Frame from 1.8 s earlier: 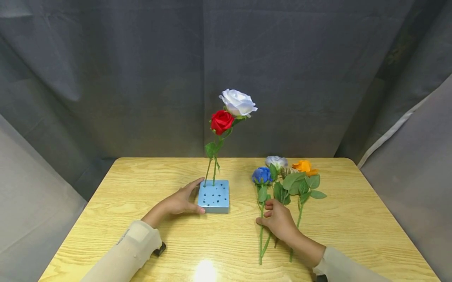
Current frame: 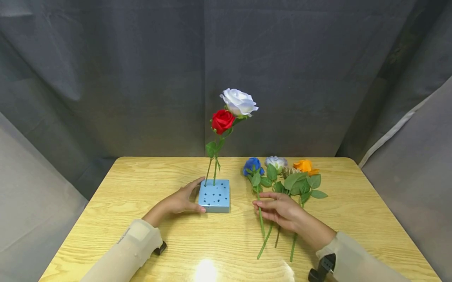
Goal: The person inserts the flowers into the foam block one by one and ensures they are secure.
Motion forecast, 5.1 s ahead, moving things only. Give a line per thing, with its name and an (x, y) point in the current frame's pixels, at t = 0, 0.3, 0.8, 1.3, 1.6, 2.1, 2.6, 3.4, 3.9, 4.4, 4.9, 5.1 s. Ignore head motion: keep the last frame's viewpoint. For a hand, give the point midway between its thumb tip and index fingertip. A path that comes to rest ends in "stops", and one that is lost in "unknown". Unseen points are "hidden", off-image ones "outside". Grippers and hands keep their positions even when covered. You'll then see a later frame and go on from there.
blue rose: (256, 181) (254, 175) (253, 163) (252, 151) (251, 147) (250, 145) (244, 145) (237, 143) (235, 144) stops
right hand: (265, 196) (262, 193) (255, 188) (249, 182) (246, 179) (245, 174) (240, 169) (236, 167) (235, 167) (234, 169) (231, 172) (231, 173)

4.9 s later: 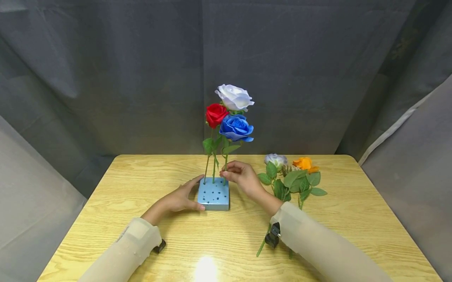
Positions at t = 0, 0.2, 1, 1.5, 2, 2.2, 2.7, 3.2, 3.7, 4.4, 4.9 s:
blue rose: (230, 143) (230, 143) (225, 149) stops
right hand: (229, 170) (229, 171) (228, 176) (228, 177) (228, 178) (228, 178) (236, 177) (245, 180) (252, 183) (263, 189) (273, 196)

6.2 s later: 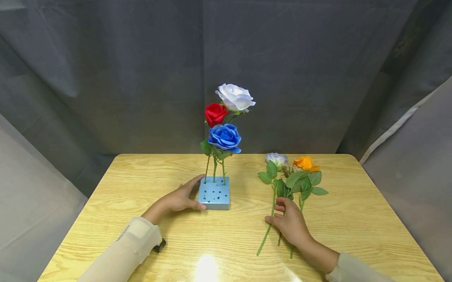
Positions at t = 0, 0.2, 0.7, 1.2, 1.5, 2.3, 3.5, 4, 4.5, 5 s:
white rose with lavender edges: (273, 175) (273, 176) (271, 175) (251, 178) (251, 177) (250, 175) (257, 162) (262, 149) (268, 141) (272, 129)
right hand: (277, 206) (276, 205) (276, 204) (277, 205) (276, 205) (275, 198) (271, 195) (270, 189) (269, 182) (269, 172)

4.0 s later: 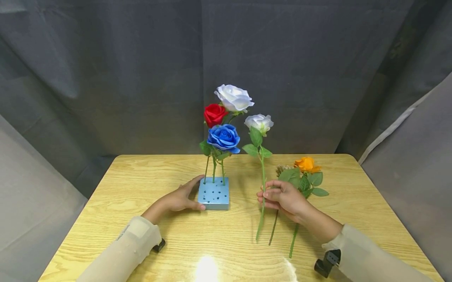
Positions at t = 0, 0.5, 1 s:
white rose with lavender edges: (261, 150) (267, 141) (271, 129)
right hand: (269, 189) (268, 182) (269, 172)

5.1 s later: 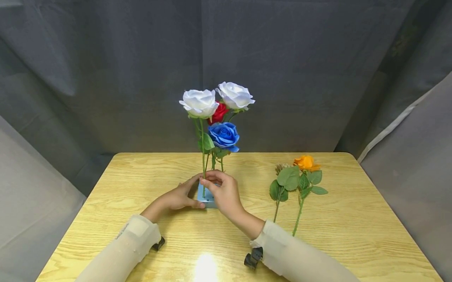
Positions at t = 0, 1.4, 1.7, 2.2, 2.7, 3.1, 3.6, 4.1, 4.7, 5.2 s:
white rose with lavender edges: (202, 133) (194, 137) (192, 137) stops
right hand: (209, 177) (208, 184) (208, 186) (208, 187) (208, 187) (208, 186) (208, 186) (208, 185) (209, 185) (213, 186)

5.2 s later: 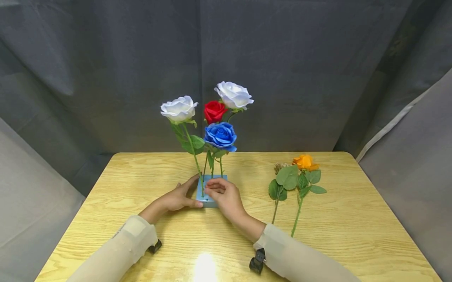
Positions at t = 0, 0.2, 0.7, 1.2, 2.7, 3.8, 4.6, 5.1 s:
beige flower with brown stem: (280, 185) (280, 185) (280, 185) (280, 185) (280, 185) (282, 180) (276, 178) (272, 172)
right hand: (212, 186) (218, 186) (237, 185) (256, 186) (282, 195) (281, 197) (277, 193) (272, 191)

